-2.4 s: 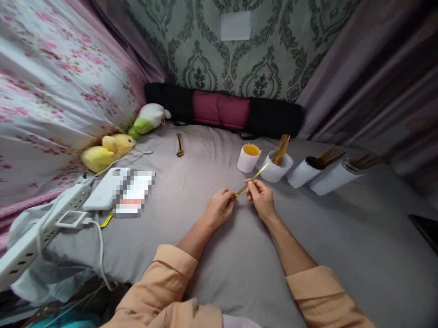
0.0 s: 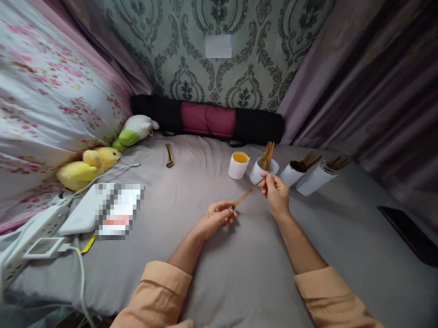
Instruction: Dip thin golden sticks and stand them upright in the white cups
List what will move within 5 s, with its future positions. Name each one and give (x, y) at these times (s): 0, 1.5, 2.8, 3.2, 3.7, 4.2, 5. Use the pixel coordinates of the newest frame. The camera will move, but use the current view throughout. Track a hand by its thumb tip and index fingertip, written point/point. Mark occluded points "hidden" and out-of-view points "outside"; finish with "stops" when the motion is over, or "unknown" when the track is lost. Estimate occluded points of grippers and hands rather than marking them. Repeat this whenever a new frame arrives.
thin golden stick spoon: (250, 191) (267, 182) (285, 154) (272, 155) (268, 158) stops
left hand: (235, 210)/(236, 205) (227, 202)/(230, 199) (224, 200)/(227, 196) stops
right hand: (270, 175)/(262, 176) (297, 164)/(291, 167) (303, 138)/(296, 141) (281, 140)/(277, 144) (270, 142)/(267, 146) (271, 143)/(267, 145) (272, 142)/(271, 143)

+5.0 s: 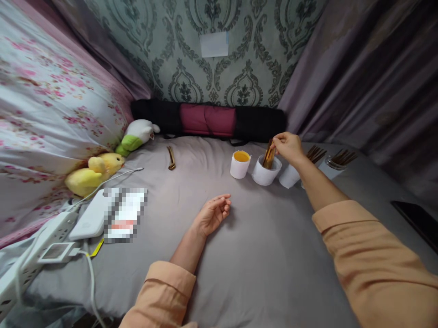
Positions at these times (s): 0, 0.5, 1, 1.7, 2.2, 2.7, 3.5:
left hand: (226, 199)/(229, 196) (226, 200)/(229, 196) (226, 200)/(229, 196) (226, 200)/(229, 196) (226, 200)/(229, 196) (220, 191)/(222, 190) (174, 164)/(174, 163)
right hand: (273, 140)/(272, 140) (275, 140)/(273, 141) (278, 141)/(275, 144) (278, 153)/(273, 161) (242, 183)/(239, 190) (239, 189)/(236, 196) (239, 189)/(235, 196)

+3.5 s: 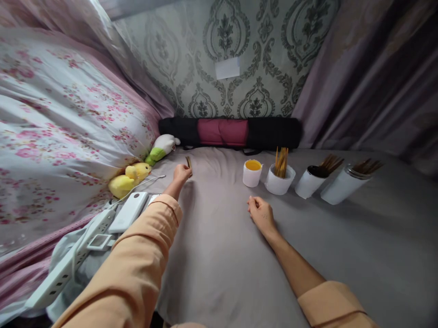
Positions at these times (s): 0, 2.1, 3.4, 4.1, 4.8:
thin golden stick spoon: hidden (192, 165) (213, 182) (229, 184) (249, 187)
left hand: (191, 172)/(191, 172) (196, 169)/(195, 169) (220, 191)/(221, 190) (234, 209)/(237, 204) (240, 217)/(247, 213)
right hand: (251, 197)/(247, 204) (251, 197)/(247, 205) (249, 197)/(247, 205) (248, 198)/(244, 202) (249, 195)/(243, 197)

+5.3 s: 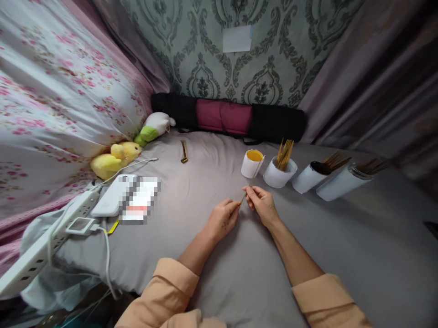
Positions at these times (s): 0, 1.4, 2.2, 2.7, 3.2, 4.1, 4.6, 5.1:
thin golden stick spoon: (252, 180) (251, 188) (254, 185) (254, 185) (269, 161) (268, 142) (260, 149) (256, 152)
left hand: (240, 209)/(245, 206) (239, 208)/(241, 203) (239, 208)/(242, 205) (239, 207)/(242, 205) (231, 198)/(239, 201) (228, 196)/(235, 197) stops
right hand: (248, 188)/(243, 190) (251, 189)/(244, 189) (271, 164)/(263, 166) (270, 159)/(266, 165) (294, 128)/(288, 139) (280, 117)/(276, 124) (265, 130)/(261, 135) (261, 135)/(258, 140)

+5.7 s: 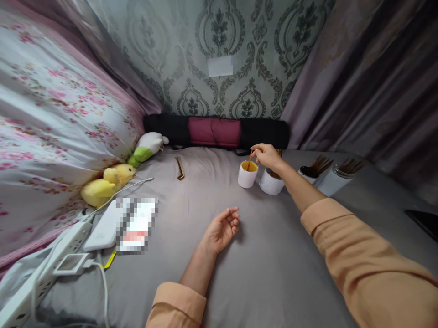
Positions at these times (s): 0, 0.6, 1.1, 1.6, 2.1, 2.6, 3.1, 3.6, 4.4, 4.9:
left hand: (231, 210)/(237, 209) (231, 210)/(237, 210) (231, 209)/(236, 210) (231, 209)/(236, 210) (232, 210)/(236, 210) (227, 205)/(228, 204) (201, 188)/(202, 187) (187, 178)/(187, 178) (181, 175)/(182, 174) (182, 176)/(182, 174)
right hand: (256, 151)/(250, 149) (258, 153)/(251, 151) (258, 157)/(253, 159) (244, 183)/(241, 189) (240, 195)/(237, 204) stops

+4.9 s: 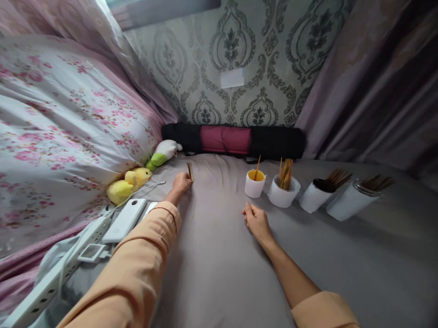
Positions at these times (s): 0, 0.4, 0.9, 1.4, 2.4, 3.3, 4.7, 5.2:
thin golden stick spoon: hidden hidden hidden (191, 173) (193, 174) (201, 186) (235, 195) (244, 200)
left hand: (190, 181)/(191, 180) (191, 181)/(191, 181) (190, 181)/(190, 181) (192, 177)/(192, 178) (199, 182)/(198, 179) (207, 195)/(208, 192) (237, 222)/(243, 218) (240, 227)/(248, 226)
right hand: (246, 204)/(243, 215) (246, 204)/(243, 215) (246, 204)/(243, 215) (246, 204)/(243, 215) (245, 205)/(242, 215) (245, 204)/(242, 215) (243, 204)/(238, 206) (247, 199)/(242, 203)

